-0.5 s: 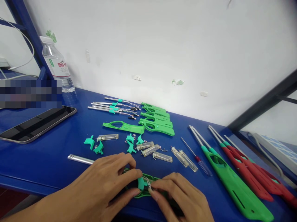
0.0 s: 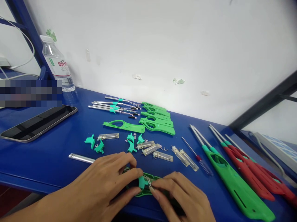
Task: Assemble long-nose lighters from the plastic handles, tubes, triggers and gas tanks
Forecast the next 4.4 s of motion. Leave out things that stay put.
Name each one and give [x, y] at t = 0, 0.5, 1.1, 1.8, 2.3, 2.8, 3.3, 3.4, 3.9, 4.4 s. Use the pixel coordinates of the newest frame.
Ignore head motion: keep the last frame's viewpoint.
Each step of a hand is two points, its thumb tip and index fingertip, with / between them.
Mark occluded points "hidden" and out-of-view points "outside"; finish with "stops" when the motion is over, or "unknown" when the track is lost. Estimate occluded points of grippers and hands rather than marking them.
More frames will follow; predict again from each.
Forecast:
left hand: [139, 180]/[146, 177] [138, 181]/[145, 176] [131, 177]/[144, 179] [134, 177]/[145, 177] [134, 177]/[146, 177] [143, 181]/[149, 174] [140, 181]/[145, 178] [140, 179]/[146, 177] stops

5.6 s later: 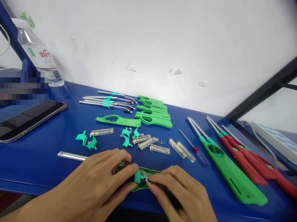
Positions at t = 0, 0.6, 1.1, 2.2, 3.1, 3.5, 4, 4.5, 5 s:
left hand: [130, 173]/[139, 173] [130, 174]/[141, 173] [130, 176]/[140, 174] [131, 175]/[141, 170] [129, 173]/[141, 170] [129, 175]/[139, 169] [129, 175]/[140, 169] [124, 176]/[140, 169] [125, 181]/[139, 175]

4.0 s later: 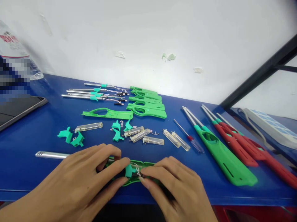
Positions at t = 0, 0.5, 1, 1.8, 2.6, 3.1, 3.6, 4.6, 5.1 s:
left hand: [118, 171]/[131, 164] [113, 172]/[131, 163] [116, 176]/[130, 169] [113, 171]/[128, 162] [110, 167]/[131, 162] [102, 158]/[117, 149] [105, 130]/[111, 134] [103, 129]/[109, 137] [111, 130]/[113, 137]
right hand: [144, 178]/[140, 177] [144, 178]/[140, 176] [143, 178]/[139, 175] [149, 175]/[142, 173] [170, 138]/[165, 137] [170, 136]/[165, 135] [170, 138]/[166, 135] [171, 141]/[166, 136] [168, 142]/[164, 132]

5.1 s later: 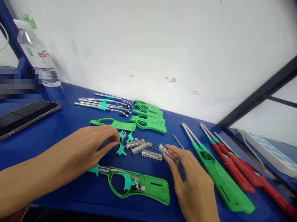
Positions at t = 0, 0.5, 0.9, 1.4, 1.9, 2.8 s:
clear gas tank: [168, 154] [161, 171] [154, 174] [155, 171] stops
small metal valve lever: [119, 141] [142, 161] [145, 167] [149, 166] [149, 166] [146, 170]
left hand: [117, 140]/[117, 146] [144, 160]/[142, 168] [151, 170]/[142, 176] [153, 171]/[144, 176] [153, 170]/[145, 174] [159, 163]/[146, 166]
right hand: [167, 157]/[164, 147] [159, 172]/[154, 165] [153, 175]/[150, 171] stops

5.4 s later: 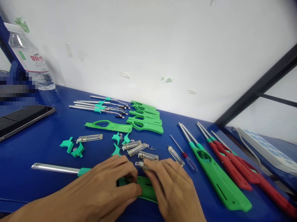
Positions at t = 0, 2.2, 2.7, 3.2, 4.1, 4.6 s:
open green lighter handle with metal tube and trigger: [141, 187] [141, 187] [140, 188] [140, 188] [130, 188] [133, 190]
left hand: [123, 188]/[140, 204] [109, 197]/[142, 195] unknown

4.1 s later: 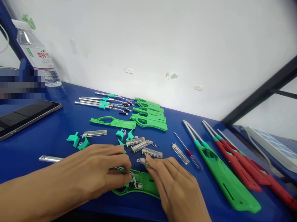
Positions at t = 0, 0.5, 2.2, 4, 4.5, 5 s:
open green lighter handle with metal tube and trigger: [134, 183] [137, 184] [146, 190] [136, 190] stops
clear gas tank: [148, 163] [145, 163] [151, 160] [163, 173] [154, 167] [155, 172]
small metal valve lever: [139, 160] [139, 158] [144, 158] [149, 171] [144, 166] [145, 171]
left hand: [113, 171]/[131, 187] [136, 172]/[132, 184] [144, 184]/[140, 190] [139, 164]/[147, 175] [138, 165]/[142, 168] unknown
right hand: [152, 169]/[143, 160] [152, 169]/[143, 156] [160, 164]/[147, 165] [162, 168]/[154, 171] [155, 171]/[149, 165] [157, 172]/[150, 169]

